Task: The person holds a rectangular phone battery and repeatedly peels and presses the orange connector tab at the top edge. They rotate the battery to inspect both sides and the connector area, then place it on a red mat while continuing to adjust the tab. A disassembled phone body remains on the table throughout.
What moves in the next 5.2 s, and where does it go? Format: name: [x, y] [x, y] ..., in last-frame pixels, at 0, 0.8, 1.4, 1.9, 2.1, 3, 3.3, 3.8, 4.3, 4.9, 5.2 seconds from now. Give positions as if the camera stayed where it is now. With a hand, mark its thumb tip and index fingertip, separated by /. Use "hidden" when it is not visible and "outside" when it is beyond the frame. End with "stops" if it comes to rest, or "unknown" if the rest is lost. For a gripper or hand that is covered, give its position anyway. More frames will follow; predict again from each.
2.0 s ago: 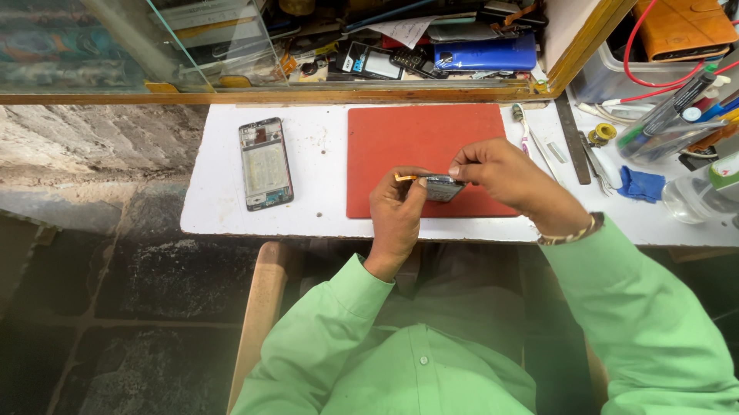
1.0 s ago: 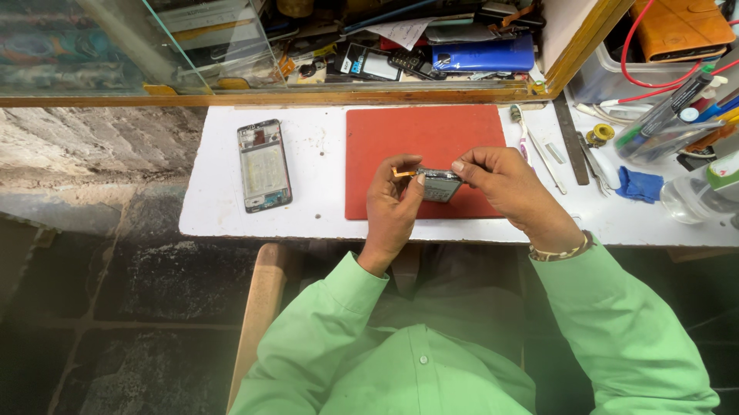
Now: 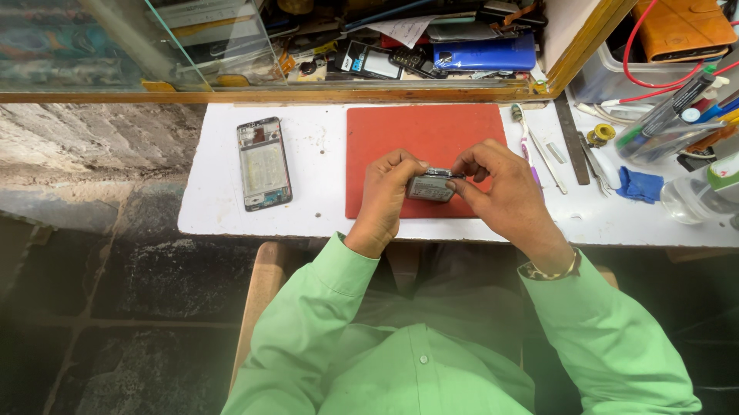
left hand: [419, 164]/[420, 175] [420, 160]/[419, 172] [417, 163]/[417, 173] [418, 161]/[423, 169] [419, 167]/[422, 164] [428, 195]/[422, 187] [428, 196]/[421, 187] [427, 188]/[420, 175] [418, 178]/[418, 169] [429, 187]/[429, 159] [430, 189]/[427, 177]
right hand: [450, 187]/[459, 173] [452, 180]/[456, 169] [449, 183]/[451, 172] [449, 184]/[451, 174] [449, 185]/[452, 174] [448, 182]/[447, 188] [449, 184]/[445, 191] [447, 171]/[442, 182] [459, 189]/[462, 173] [453, 189]/[465, 178] [449, 194]/[459, 176]

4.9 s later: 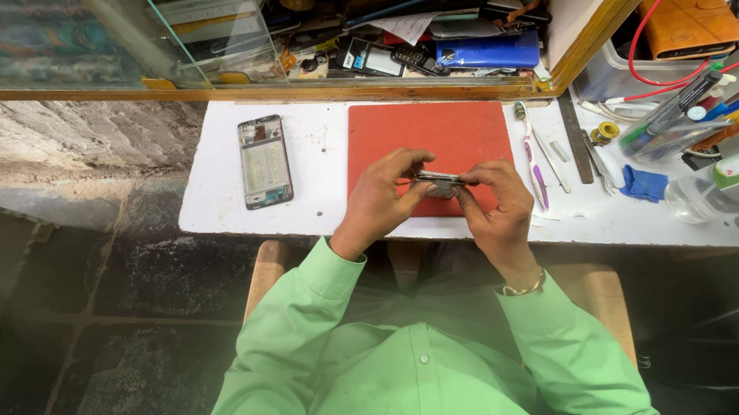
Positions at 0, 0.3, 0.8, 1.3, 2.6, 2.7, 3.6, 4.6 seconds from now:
left hand: [431, 185]/[431, 157] [432, 187]/[430, 175] [435, 185]/[428, 175] [437, 180]/[431, 172] [431, 168]/[434, 154] [431, 168]/[435, 155] [430, 168]/[434, 156] [432, 173]/[433, 162]
right hand: [456, 187]/[468, 176] [451, 193]/[461, 174] [466, 173]/[463, 176] [469, 162]/[464, 169] [461, 161]/[462, 155] [470, 159]/[466, 155] [459, 162]/[459, 157] [459, 162]/[455, 160]

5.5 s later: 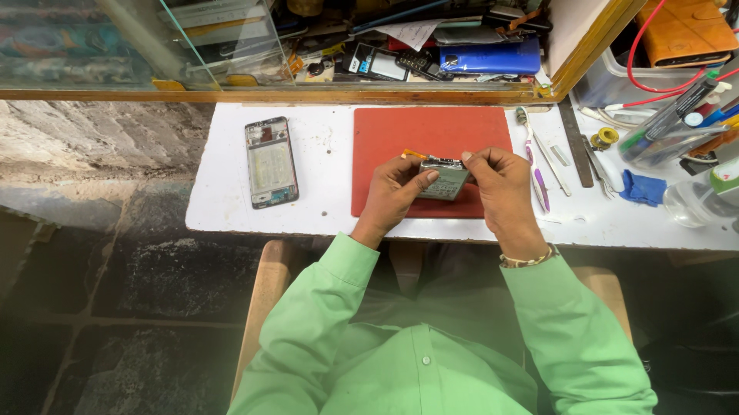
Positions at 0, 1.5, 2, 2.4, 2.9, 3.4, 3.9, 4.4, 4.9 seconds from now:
grey-green phone battery with orange connector tab: [443, 181] [440, 175] [453, 182] [458, 184] [458, 185] [461, 189] [462, 192] [461, 192] [456, 190]
left hand: [433, 175]/[434, 166] [419, 148]/[431, 146] [434, 168]/[432, 161] [439, 171]/[438, 166] [442, 173]/[440, 165] [442, 175]/[444, 172] [443, 178]/[445, 175] [442, 177]/[443, 174] [438, 177]/[436, 170]
right hand: [467, 155]/[466, 166] [475, 155]/[464, 160] [463, 160]/[457, 163] [462, 162]/[457, 167] [460, 163]/[455, 172] [467, 166]/[460, 176] [463, 172]/[459, 180] stops

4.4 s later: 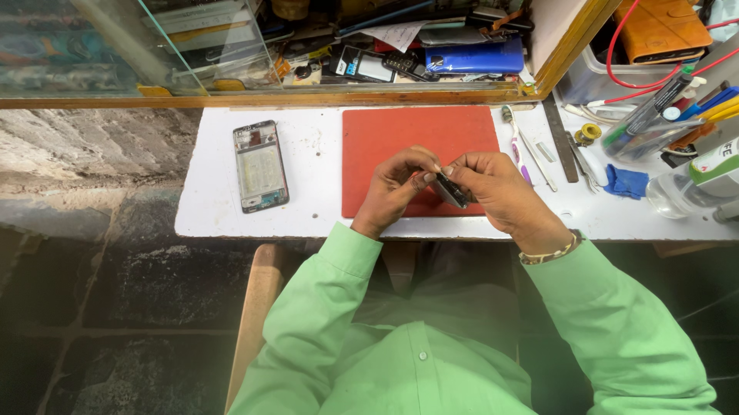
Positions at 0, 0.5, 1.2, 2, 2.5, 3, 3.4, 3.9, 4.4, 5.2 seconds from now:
grey-green phone battery with orange connector tab: [450, 190] [446, 189] [431, 202] [434, 195] [428, 175] [427, 174] [426, 174] [425, 174] [426, 173] [432, 170]
left hand: [431, 176]/[433, 174] [428, 177]/[426, 170] [400, 204]/[405, 191] [425, 225]/[419, 222] [441, 199]/[434, 196] [440, 196]/[431, 194] [448, 194]/[436, 192] [448, 191]/[434, 186] [447, 191]/[439, 185] [435, 164]/[426, 169]
right hand: [451, 168]/[447, 179] [450, 169]/[444, 178] [442, 212]/[443, 197] [447, 228]/[450, 207] [449, 193]/[454, 171] [450, 193]/[454, 169] [457, 189]/[454, 169] [457, 185]/[452, 169] [461, 186]/[454, 170] [448, 189]/[456, 160]

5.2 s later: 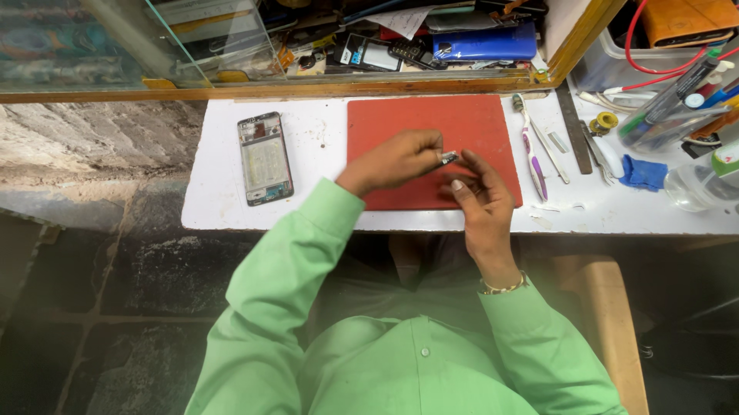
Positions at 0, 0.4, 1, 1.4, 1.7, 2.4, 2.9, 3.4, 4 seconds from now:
grey-green phone battery with orange connector tab: [440, 161] [432, 157] [429, 151] [429, 148] [429, 141] stops
left hand: [442, 156]/[434, 160] [426, 118]/[429, 133] [414, 143]/[414, 142] [414, 128]/[416, 136] [407, 103]/[414, 120] [417, 124]/[414, 115] [423, 121]/[423, 116] [423, 119]/[425, 118] [412, 111]/[423, 109]
right hand: [456, 181]/[464, 151] [444, 158]/[448, 142] [446, 140]/[444, 140] [452, 126]/[447, 134] [460, 119]/[451, 120] [455, 130]/[454, 118] [453, 124]/[453, 115] [456, 120]/[451, 123] [463, 111]/[458, 116]

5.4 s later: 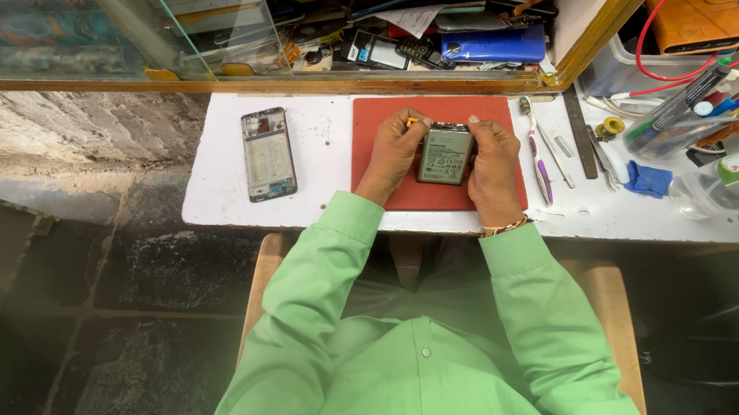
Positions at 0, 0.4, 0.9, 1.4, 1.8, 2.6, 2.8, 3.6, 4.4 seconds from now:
left hand: [428, 120]/[431, 127] [429, 122]/[430, 123] [438, 133]/[436, 132] [441, 137]/[437, 137] [440, 127]/[438, 133] [428, 127]/[435, 126] [422, 128]/[430, 124] [433, 130]/[441, 121] [441, 133]/[447, 121]
right hand: [475, 120]/[469, 134] [481, 122]/[469, 131] [472, 138]/[467, 132] [473, 139]/[467, 139] [476, 134]/[471, 133] [475, 133]/[468, 132] [477, 135]/[469, 131] [439, 150]/[442, 137] [476, 125]/[475, 122]

